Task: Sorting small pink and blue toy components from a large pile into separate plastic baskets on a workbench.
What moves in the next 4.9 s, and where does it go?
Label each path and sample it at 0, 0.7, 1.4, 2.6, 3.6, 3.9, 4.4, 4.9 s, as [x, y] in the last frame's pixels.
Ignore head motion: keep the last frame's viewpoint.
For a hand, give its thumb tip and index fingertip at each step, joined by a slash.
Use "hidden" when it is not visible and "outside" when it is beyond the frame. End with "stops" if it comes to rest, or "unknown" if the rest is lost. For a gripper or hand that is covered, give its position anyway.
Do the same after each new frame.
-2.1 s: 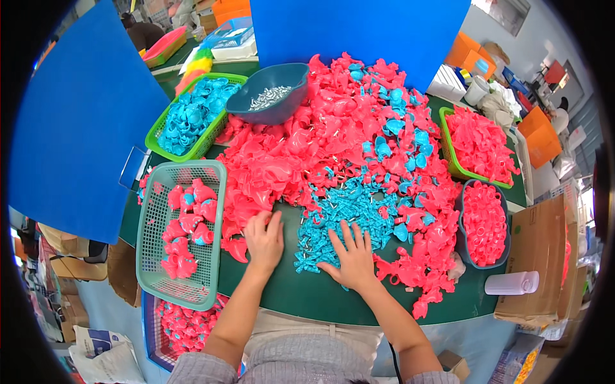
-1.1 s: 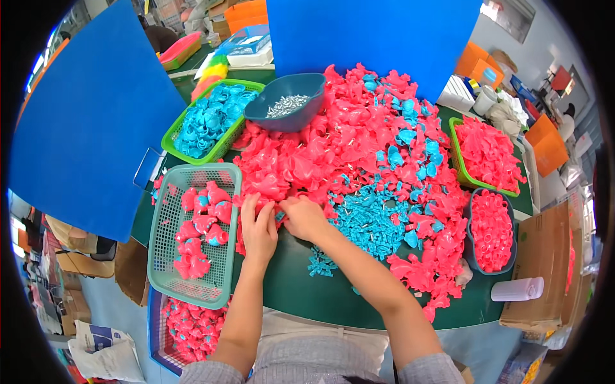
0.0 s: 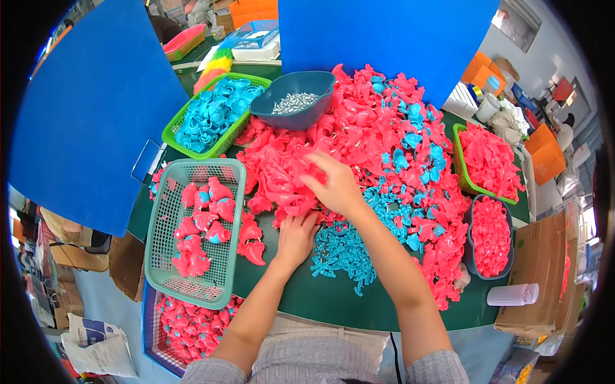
bunch of pink plastic shells: [286, 180] [282, 154] [278, 166] stops
small pink plastic ring: [311, 232] [311, 232] [311, 232] [311, 232] [316, 219] [318, 214] hidden hidden
handful of small pink rings: hidden hidden hidden hidden [337, 205] [365, 209] [375, 202] [383, 196]
left hand: [316, 227]/[311, 211] [270, 143]/[265, 144] [293, 225]/[288, 213] [313, 217]/[310, 214] [298, 220]/[300, 220] [307, 198]/[314, 199] [331, 201]/[324, 201] [321, 204]/[320, 195]
right hand: [305, 183]/[307, 157] [295, 163]/[293, 144] [310, 214]/[306, 201] [346, 216]/[348, 213] [340, 211]/[339, 212] [374, 198]/[373, 200] [343, 201]/[343, 200] [385, 182]/[382, 180]

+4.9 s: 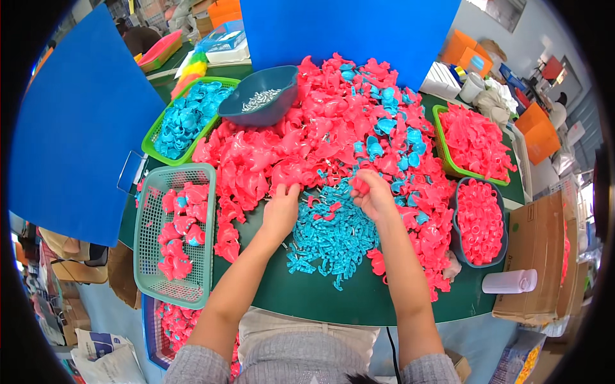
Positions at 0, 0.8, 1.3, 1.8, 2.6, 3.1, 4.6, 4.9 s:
handful of small pink rings: [359, 186] [390, 193] hidden hidden hidden hidden hidden hidden
small pink plastic piece: hidden hidden [319, 215] [308, 215] [292, 216] hidden [293, 225] hidden
small pink plastic pieces: [334, 206] [334, 206] [334, 206] [334, 206] [314, 201] [323, 195] [327, 208] [327, 203]
left hand: [296, 200]/[296, 190] [359, 199]/[358, 195] [497, 214]/[491, 201] [316, 210]/[315, 203] [285, 198]/[286, 199] [290, 208]/[287, 209] [286, 208]/[295, 212] [295, 198]/[295, 202]
right hand: [360, 172]/[357, 171] [396, 187]/[392, 187] [499, 209]/[498, 204] [364, 208]/[360, 200] [315, 201]/[321, 200] [323, 195]/[325, 196] [331, 210]/[332, 205] [329, 204]/[331, 199]

